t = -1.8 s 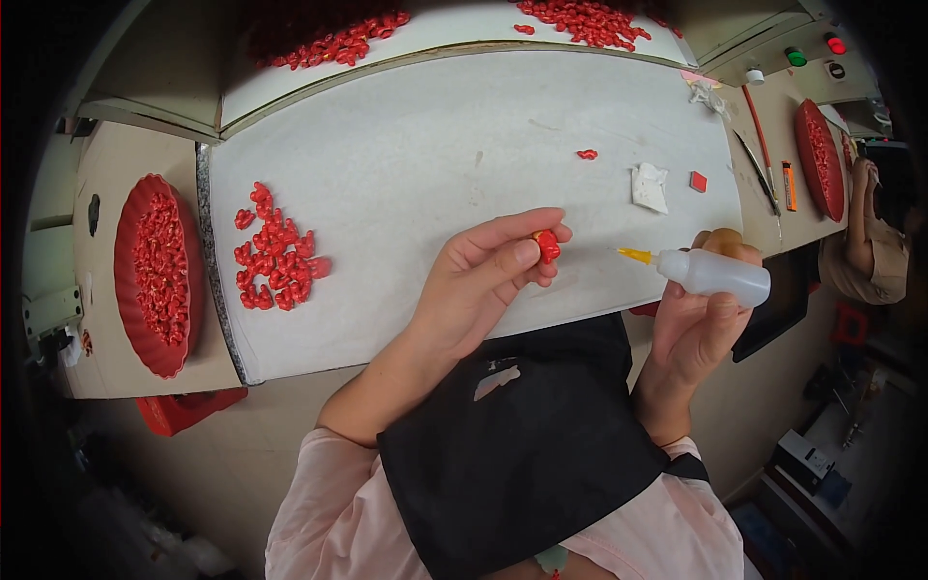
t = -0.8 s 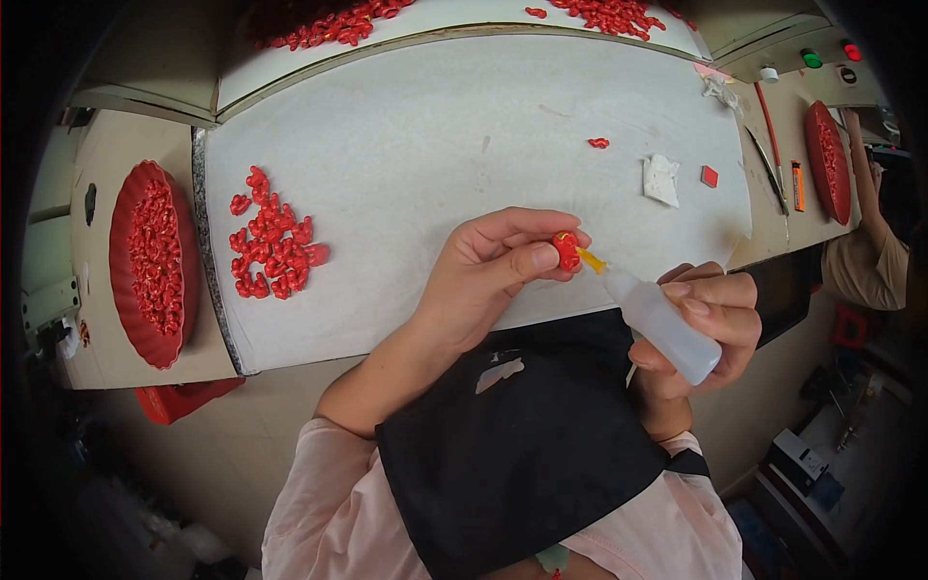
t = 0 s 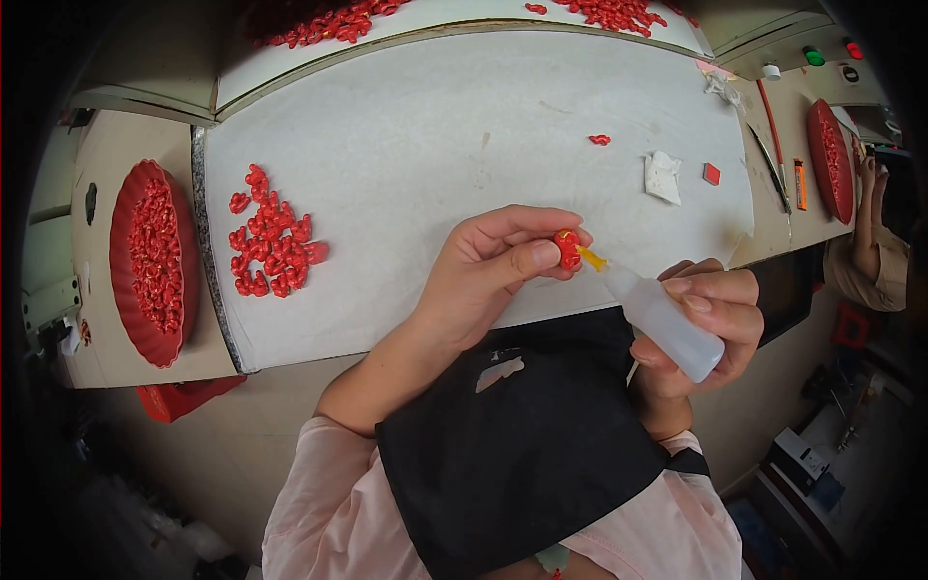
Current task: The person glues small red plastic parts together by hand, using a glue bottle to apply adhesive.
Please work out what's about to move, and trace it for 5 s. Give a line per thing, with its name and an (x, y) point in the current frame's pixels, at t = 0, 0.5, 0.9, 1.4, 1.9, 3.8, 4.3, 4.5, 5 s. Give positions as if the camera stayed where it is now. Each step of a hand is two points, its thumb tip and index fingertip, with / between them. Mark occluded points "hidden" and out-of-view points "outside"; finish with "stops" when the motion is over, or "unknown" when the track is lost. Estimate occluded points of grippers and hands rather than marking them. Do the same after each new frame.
glue bottle with yellow nozzle: (663, 322) (665, 322) (668, 322) (669, 319) (665, 325) (678, 244) (647, 276) (643, 283) (653, 282)
red and gold plastic figurine body: (567, 249) (567, 249) (569, 248) (569, 247) (566, 246) (562, 231) (566, 236) (568, 235) (574, 241)
small red plastic piece: (599, 139) (599, 139) (599, 139) (599, 139) (599, 139) (594, 218) (573, 225) (571, 231) (579, 239)
left hand: (549, 247)/(572, 218) (550, 248)/(573, 219) (549, 247)/(572, 218) (551, 249)/(573, 216) (547, 242)/(570, 214) (545, 232)/(558, 204) (551, 236)/(566, 207) (555, 239)/(567, 210) (562, 249)/(568, 222)
right hand: (609, 353)/(690, 305) (611, 352)/(691, 305) (613, 351)/(695, 304) (616, 348)/(695, 301) (611, 354)/(692, 308) (602, 224)/(608, 203) (587, 237)/(595, 218) (588, 244)/(589, 226) (595, 256)/(595, 230)

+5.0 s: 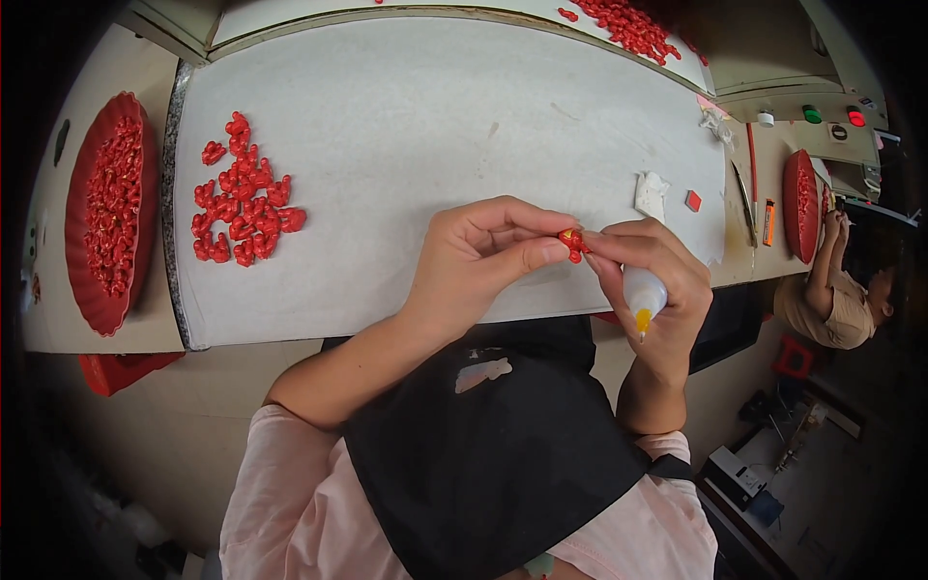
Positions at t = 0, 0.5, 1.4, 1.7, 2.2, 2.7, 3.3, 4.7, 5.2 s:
glue bottle with yellow nozzle: (644, 293) (630, 290) (622, 282) (627, 270) (671, 298) (650, 293) (615, 306) (622, 298) (618, 309)
red and gold plastic figurine body: (571, 244) (563, 244) (558, 240) (553, 235) (559, 232) (540, 237) (549, 257) stops
small red plastic piece: (580, 242) (569, 244) (565, 240) (571, 234) (567, 237) (564, 244) (564, 265) (565, 266) (557, 266)
left hand: (558, 250)/(567, 224) (553, 247)/(561, 229) (550, 242)/(557, 226) (540, 237)/(556, 211) (529, 235)/(568, 205) (523, 253)/(532, 205) (533, 263)/(546, 244) stops
right hand: (588, 261)/(596, 236) (582, 262)/(588, 238) (578, 256)/(580, 234) (575, 250)/(583, 212) (614, 272)/(642, 231) (596, 270)/(615, 239) (559, 268)/(576, 252) (572, 279)/(579, 258) (566, 279)/(573, 257)

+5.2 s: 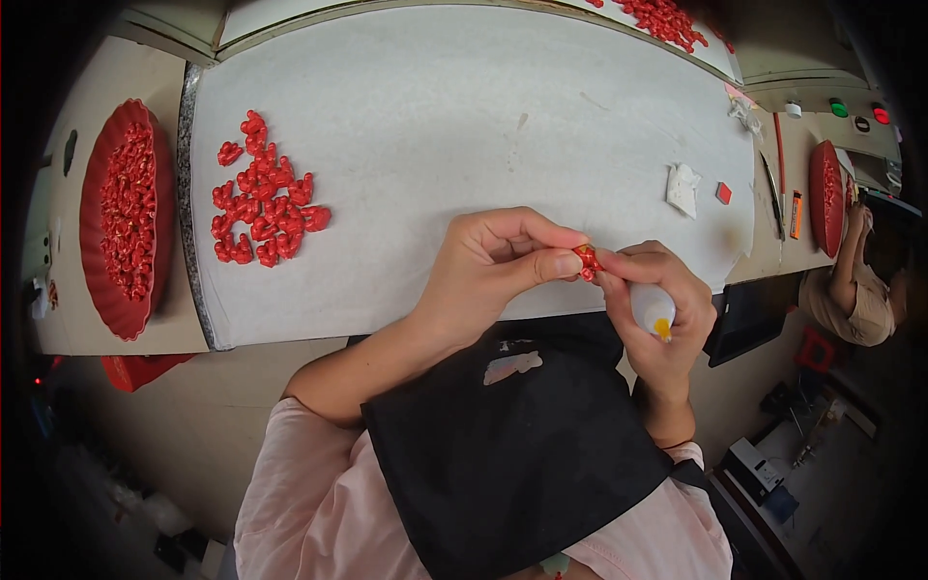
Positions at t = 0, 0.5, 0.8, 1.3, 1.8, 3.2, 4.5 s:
glue bottle with yellow nozzle: (652, 309) (628, 336) (627, 349) (625, 348) (626, 341) (655, 267) (676, 267)
red and gold plastic figurine body: (584, 261) (579, 259) (584, 269) (583, 272) (580, 269) (586, 246) (329, 192)
small red plastic piece: (593, 265) (588, 268) (590, 280) (589, 282) (586, 280) (593, 248) (333, 177)
left hand: (572, 260)/(583, 245) (569, 265)/(579, 224) (570, 275)/(579, 227) (568, 276)/(578, 242) (568, 273)/(576, 239) (566, 249)/(578, 226) outside
right hand: (600, 276)/(609, 255) (588, 273)/(605, 263) (587, 287)/(605, 273) (585, 290)/(603, 273) (585, 280)/(601, 269) (602, 247)/(607, 235) (634, 248)/(647, 222)

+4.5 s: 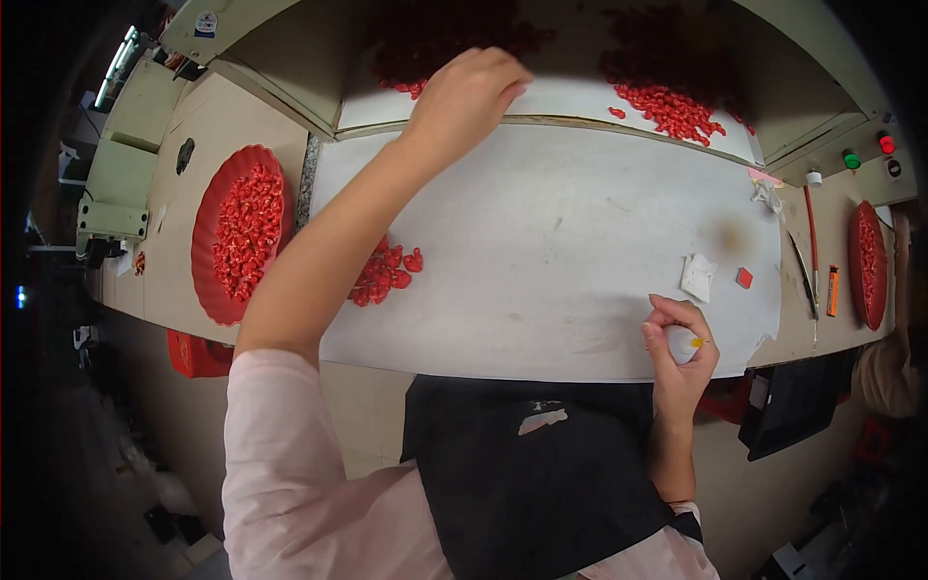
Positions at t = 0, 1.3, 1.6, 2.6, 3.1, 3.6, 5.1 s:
glue bottle with yellow nozzle: (682, 344) (690, 337) (709, 383) (656, 416) stops
red and gold plastic figurine body: hidden (581, 290) (587, 326) (595, 336) stops
left hand: (517, 95)/(519, 87) (569, 285)/(593, 267) (569, 321)/(598, 305) (579, 328)/(604, 311) unknown
right hand: (646, 328)/(656, 305) (677, 355)/(702, 313) (699, 419)/(745, 357) (612, 448)/(675, 404) (609, 445)/(672, 400) (609, 448)/(676, 404) (610, 454)/(678, 405)

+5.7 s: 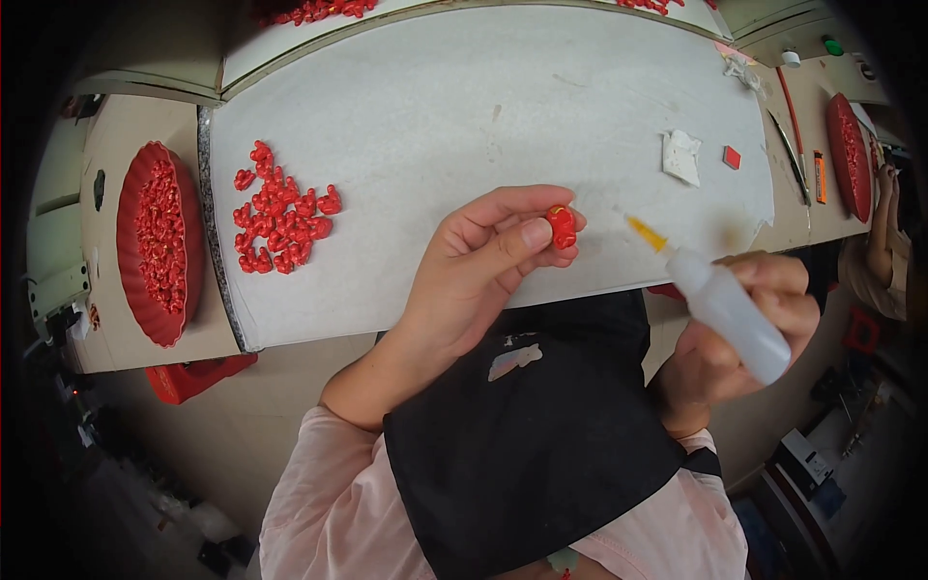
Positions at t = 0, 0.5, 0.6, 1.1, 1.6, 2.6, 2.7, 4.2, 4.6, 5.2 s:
glue bottle with yellow nozzle: (725, 310) (651, 8) (689, 37) (680, 91) outside (695, 260) (693, 264) (664, 324) (678, 309) (658, 330)
red and gold plastic figurine body: (561, 226) (547, 200) (543, 201) (552, 210) (563, 217) (585, 231) (586, 231) (592, 251) stops
small red plastic piece: hidden outside outside outside (565, 37) (604, 217) (604, 218) (600, 246) (597, 241) (588, 250)
left hand: (536, 228)/(562, 197) (515, 202)/(545, 176) (516, 201)/(544, 175) (527, 210)/(551, 183) unknown
right hand: (668, 347)/(764, 291) (618, 22)/(631, 16) (643, 39)/(653, 36) (644, 82)/(644, 70) outside (623, 225)/(627, 210) (623, 226)/(627, 211) (618, 274)/(623, 249) (617, 269)/(621, 247) (604, 277)/(613, 258)

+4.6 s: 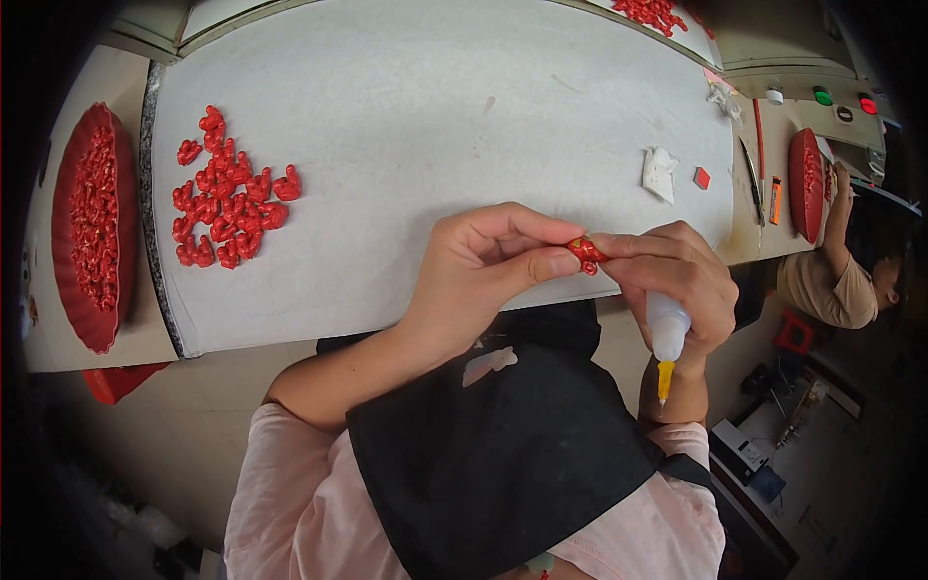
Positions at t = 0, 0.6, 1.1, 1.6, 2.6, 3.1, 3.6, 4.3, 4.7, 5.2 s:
glue bottle with yellow nozzle: (667, 323) (647, 342) (663, 299) (659, 293) (649, 354) (651, 336) (669, 320) (693, 300) (675, 317) (662, 323)
red and gold plastic figurine body: (583, 254) (576, 257) (576, 244) (573, 239) (579, 265) (575, 259) (577, 258) (575, 252) (582, 266) (587, 276)
small red plastic piece: (596, 252) (586, 260) (587, 243) (585, 237) (589, 271) (587, 263) (588, 261) (581, 258) (602, 275) (606, 280)
left hand: (563, 258)/(573, 234) (559, 264)/(575, 239) (558, 247)/(570, 223) (555, 240)/(567, 220) (562, 273)/(579, 246) (558, 265)/(571, 241) (563, 263)/(573, 241) (546, 243)/(583, 228) (562, 277)/(577, 238) (566, 283)/(583, 252)
right hand: (607, 280)/(618, 260) (592, 287)/(607, 269) (600, 258)/(614, 248) (600, 251)/(612, 238) (596, 298)/(612, 282) (598, 287)/(611, 269) unknown

